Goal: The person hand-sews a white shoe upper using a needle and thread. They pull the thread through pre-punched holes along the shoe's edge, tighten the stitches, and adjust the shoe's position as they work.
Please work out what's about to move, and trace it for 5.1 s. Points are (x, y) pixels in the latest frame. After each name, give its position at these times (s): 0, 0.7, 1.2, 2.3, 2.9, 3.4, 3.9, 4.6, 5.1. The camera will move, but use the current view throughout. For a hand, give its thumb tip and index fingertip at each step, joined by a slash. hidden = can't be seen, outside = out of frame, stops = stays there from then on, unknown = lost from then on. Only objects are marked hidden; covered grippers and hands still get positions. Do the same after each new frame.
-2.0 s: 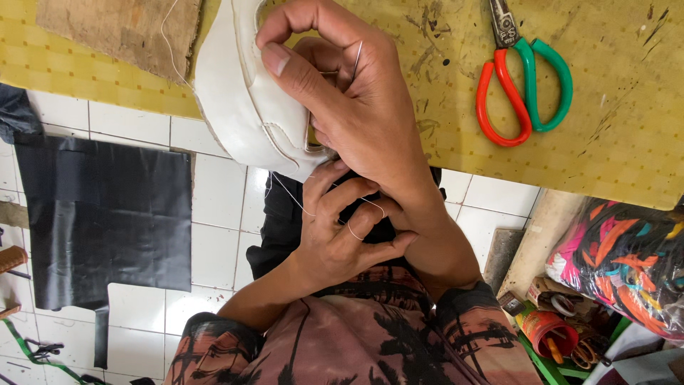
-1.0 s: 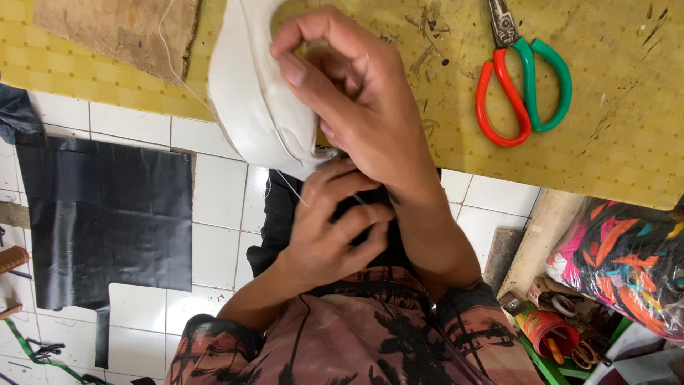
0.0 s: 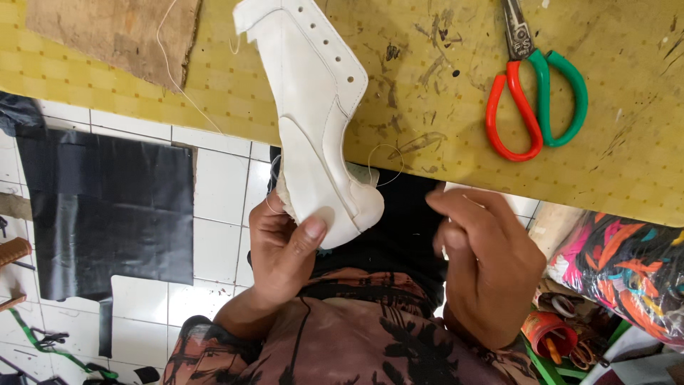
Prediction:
white leather shoe upper: (312, 128) (292, 145) (304, 143) (314, 142) (312, 138) (327, 140) (311, 143) (334, 138) (332, 137)
wooden-handled sewing awl: hidden hidden (387, 225) hidden (408, 225) (410, 227) (422, 224) (417, 252) (434, 263)
white sewing thread: (381, 163) (279, 182) stops
left hand: (322, 224)/(322, 186) (347, 260)/(336, 249) (354, 245)/(357, 224) (315, 240)/(326, 209) (348, 250)/(345, 222) (356, 251)/(350, 224) (357, 266)/(347, 234) (376, 243)/(357, 215) (370, 243)/(343, 250)
right hand: (459, 223)/(437, 207) (395, 257)/(383, 239) (394, 237)/(387, 216) (386, 231)/(373, 215) (369, 224)/(374, 211) (379, 230)/(382, 220) (424, 241)/(402, 200) (381, 238)/(380, 222) (399, 257)/(390, 240)

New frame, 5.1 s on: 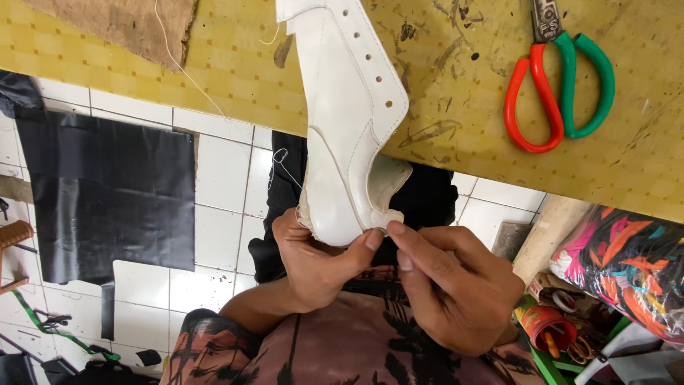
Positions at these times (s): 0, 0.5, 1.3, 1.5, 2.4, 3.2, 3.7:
white leather shoe upper: (340, 120) (343, 121) (346, 122) (347, 122) (363, 128) (364, 129) (380, 124)
left hand: (378, 234)/(349, 240) (379, 231)/(348, 244) (382, 230)/(344, 244) (384, 228)/(354, 240) (401, 234)/(359, 252) (399, 233)/(359, 252) (412, 236)/(377, 258)
right hand: (409, 249)/(401, 231) (409, 242)/(399, 228) (412, 240)/(402, 227) (417, 242)/(402, 227) (431, 254)/(415, 235) (429, 259)/(414, 237) (434, 249)/(418, 235)

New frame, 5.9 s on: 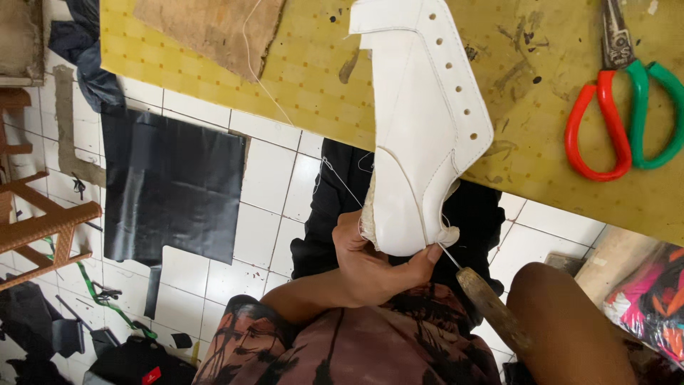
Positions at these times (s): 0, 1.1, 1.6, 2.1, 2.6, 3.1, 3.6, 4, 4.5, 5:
white leather shoe upper: (417, 130) (425, 135) (421, 136) (413, 130) (409, 125) (388, 135) (381, 142) (406, 105) (355, 110) (374, 103)
wooden-handled sewing awl: (486, 299) (486, 299) (486, 299) (486, 299) (475, 219) (472, 206) (480, 201) (491, 181) hidden hidden
white sewing thread: (337, 175) (337, 175) (337, 175) (337, 175) (347, 158) (346, 156) (342, 151) (343, 139) (327, 156) (292, 106)
left hand: (439, 246)/(401, 259) (440, 246)/(389, 257) (441, 247)/(397, 255) (443, 246)/(424, 223) (397, 204)/(404, 193) (430, 210)/(419, 219) (430, 218)/(440, 205) (405, 186)/(403, 185) (410, 182)/(416, 176) (399, 177)/(413, 166)

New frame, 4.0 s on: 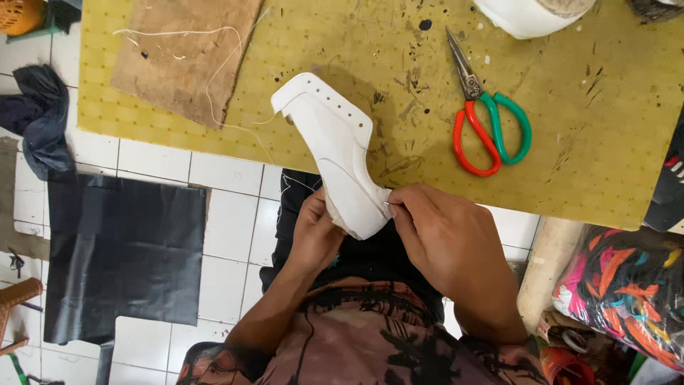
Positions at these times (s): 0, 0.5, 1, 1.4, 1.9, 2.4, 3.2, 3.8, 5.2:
white leather shoe upper: (335, 150) (296, 157) (311, 150) (316, 149) (317, 141) (317, 130) (332, 122) (343, 113) (354, 121)
white sewing thread: (291, 180) (279, 195) (246, 156) (245, 160) (248, 161) (250, 163) (257, 156) (264, 148) (416, 151)
left hand: (344, 209)/(344, 208) (348, 205)/(352, 200) (342, 202)/(351, 191) (341, 209)/(350, 189) (354, 207)/(346, 182) (340, 205)/(336, 191) (356, 214)/(354, 182) (351, 193)/(347, 186) (346, 204)/(347, 184)
right hand: (396, 213)/(398, 213) (386, 209)/(389, 210) (389, 192)/(393, 206) (385, 187)/(391, 209) (392, 186)/(388, 204) (396, 207)/(389, 212) (400, 187)/(394, 193) (402, 218)/(398, 175) (430, 228)/(438, 150)

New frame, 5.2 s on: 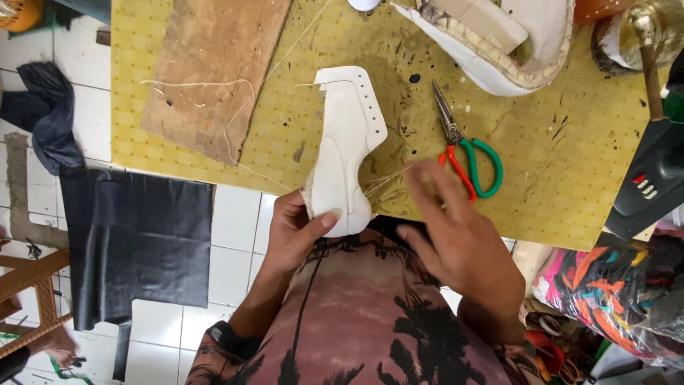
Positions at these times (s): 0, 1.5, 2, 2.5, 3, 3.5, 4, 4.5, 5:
white leather shoe upper: (344, 150) (360, 170) (333, 176) (327, 177) (318, 175) (323, 178) (323, 177) (339, 159) (317, 139)
wooden-handled sewing awl: hidden (453, 233) (440, 248) (441, 257) (429, 253) hidden hidden hidden (404, 241)
white sewing thread: (387, 179) (291, 157) (381, 192) (379, 201) (376, 198) (276, 159) (277, 156) (282, 170) (287, 153)
left hand: (337, 217)/(338, 201) (358, 231)/(369, 221) (357, 254)/(355, 220) (337, 253)/(332, 225) (340, 250)/(334, 225) (303, 209)/(320, 221) (310, 216)/(307, 230) (360, 273)/(353, 253) (371, 257)/(370, 241)
right hand: (403, 237)/(408, 176) (403, 237)/(396, 218) (392, 228)/(390, 224) (402, 239)/(395, 225) (402, 234)/(394, 238) (407, 250)/(400, 254) (405, 246)/(397, 249) (414, 247)/(411, 234) (421, 255)/(413, 242)

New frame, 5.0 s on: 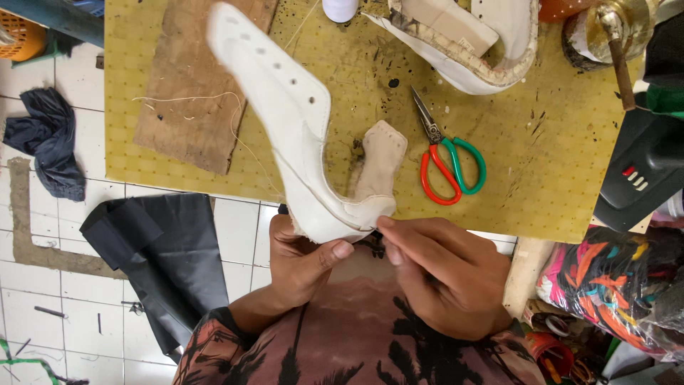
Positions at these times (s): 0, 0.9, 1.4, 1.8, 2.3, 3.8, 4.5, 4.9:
white leather shoe upper: (291, 139) (290, 140) (285, 140) (284, 143) (288, 152) (324, 138) (307, 175) (306, 160)
wooden-handled sewing awl: (378, 232) (378, 230) (377, 231) (379, 232) (393, 236) (394, 198) (392, 195) hidden
white sewing thread: (256, 158) (256, 158) (256, 158) (256, 158) (256, 158) (263, 154) (238, 113) (235, 93)
left hand: (349, 251)/(348, 235) (358, 248)/(358, 227) (357, 248)/(357, 229) (361, 251)/(360, 236) (377, 250)/(358, 265) (339, 203)/(348, 180) (355, 202)/(350, 202) (361, 205)/(349, 213)
right hand: (397, 245)/(386, 232) (397, 242)/(386, 225) (401, 242)/(385, 223) (401, 247)/(388, 226) (419, 242)/(402, 229) (405, 207)/(402, 203) (401, 205)/(397, 198) (395, 200)/(394, 196)

